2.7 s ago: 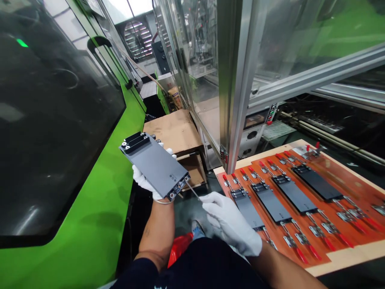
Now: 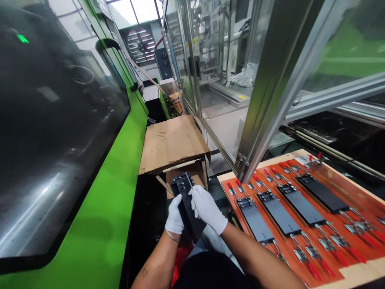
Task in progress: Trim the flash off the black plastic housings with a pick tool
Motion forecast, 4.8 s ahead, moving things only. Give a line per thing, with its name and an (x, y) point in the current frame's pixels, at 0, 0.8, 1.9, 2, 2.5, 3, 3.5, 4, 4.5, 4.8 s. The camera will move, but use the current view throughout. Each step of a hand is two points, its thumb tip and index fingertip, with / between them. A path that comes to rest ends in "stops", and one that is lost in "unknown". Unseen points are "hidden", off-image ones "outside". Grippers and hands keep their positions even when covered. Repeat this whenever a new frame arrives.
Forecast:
black plastic housing: (189, 207) (180, 194) (177, 182) (176, 184) (188, 191) (193, 211) (198, 219) (202, 215) (208, 210) (200, 191)
thin metal pick tool: (189, 181) (178, 192) (196, 192) (199, 192) (201, 190) (204, 186) (196, 190) (206, 187) (211, 184) (225, 185)
left hand: (183, 194)/(187, 199) (183, 200)/(177, 187) (185, 192)/(168, 172) (184, 192)/(164, 172) (196, 203)/(185, 179) (185, 202)/(192, 201) (187, 200)/(206, 201) (195, 194)/(207, 196) (206, 197)/(210, 195) (204, 188)/(193, 168)
right hand: (190, 190)/(189, 196) (179, 202)/(183, 209) (203, 201)/(205, 210) (207, 203)/(210, 209) (201, 191)/(204, 205) (208, 192)/(207, 196) (210, 183)/(205, 191) (218, 183)/(214, 189) (223, 183)/(218, 187) (212, 188)/(207, 184)

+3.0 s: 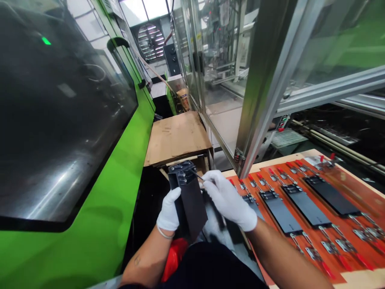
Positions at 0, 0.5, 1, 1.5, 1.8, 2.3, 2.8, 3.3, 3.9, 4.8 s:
black plastic housing: (188, 199) (191, 206) (196, 203) (201, 198) (195, 181) (193, 172) (192, 183) (193, 190) (187, 195) (194, 194)
thin metal pick tool: (199, 177) (191, 179) (201, 177) (206, 175) (219, 176) (220, 176) (214, 167) (213, 163) (198, 167) (199, 168)
left hand: (181, 190)/(188, 190) (182, 188)/(200, 190) (191, 184)/(203, 186) (200, 185)/(204, 184) (199, 178)/(190, 160) (203, 176)/(180, 158) (194, 193)/(184, 168) (191, 197)/(190, 180) (179, 186)/(187, 183) (185, 181)/(193, 180)
right hand: (203, 182)/(201, 185) (205, 174)/(199, 181) (213, 174)/(208, 179) (218, 175)/(211, 178) (206, 178)/(202, 175) (204, 174)/(199, 169) (197, 176)/(205, 175) (197, 170)/(201, 171) (200, 177)/(201, 186) (200, 176)/(203, 184)

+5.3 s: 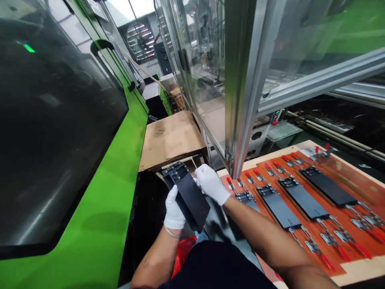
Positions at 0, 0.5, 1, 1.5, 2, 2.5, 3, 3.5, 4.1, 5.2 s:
black plastic housing: (187, 196) (183, 194) (182, 197) (184, 196) (187, 198) (188, 200) (187, 200) (185, 195) (182, 190) (185, 186)
thin metal pick tool: (194, 164) (188, 167) (181, 171) (181, 172) (192, 161) (193, 158) (197, 161) (190, 170) (207, 180) (209, 209)

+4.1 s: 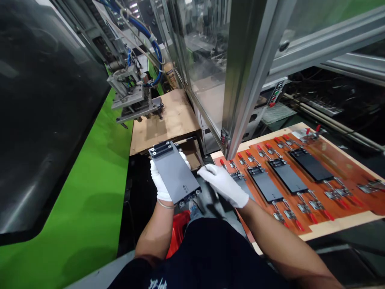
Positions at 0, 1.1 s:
thin metal pick tool: (200, 161) (202, 189)
left hand: (153, 159)/(172, 149) (158, 150)/(174, 142)
right hand: (198, 171)/(202, 179) (212, 189)/(208, 194)

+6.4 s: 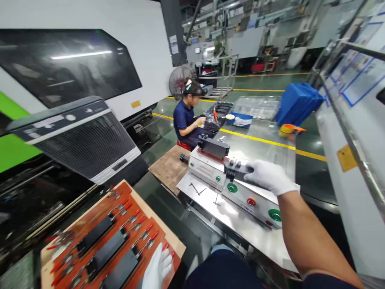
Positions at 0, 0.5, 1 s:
black plastic housing: (242, 172) (268, 171) (267, 177)
left hand: (158, 249)/(161, 245) (186, 206)/(186, 203) (229, 194)/(230, 189)
right hand: (246, 177)/(248, 176) (268, 170)/(267, 166) (272, 199)/(270, 204)

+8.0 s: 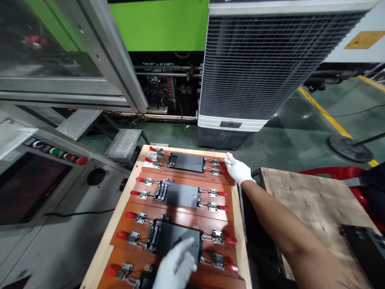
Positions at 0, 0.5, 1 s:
left hand: (182, 243)/(184, 231) (149, 156)/(150, 159) (150, 162)/(143, 163)

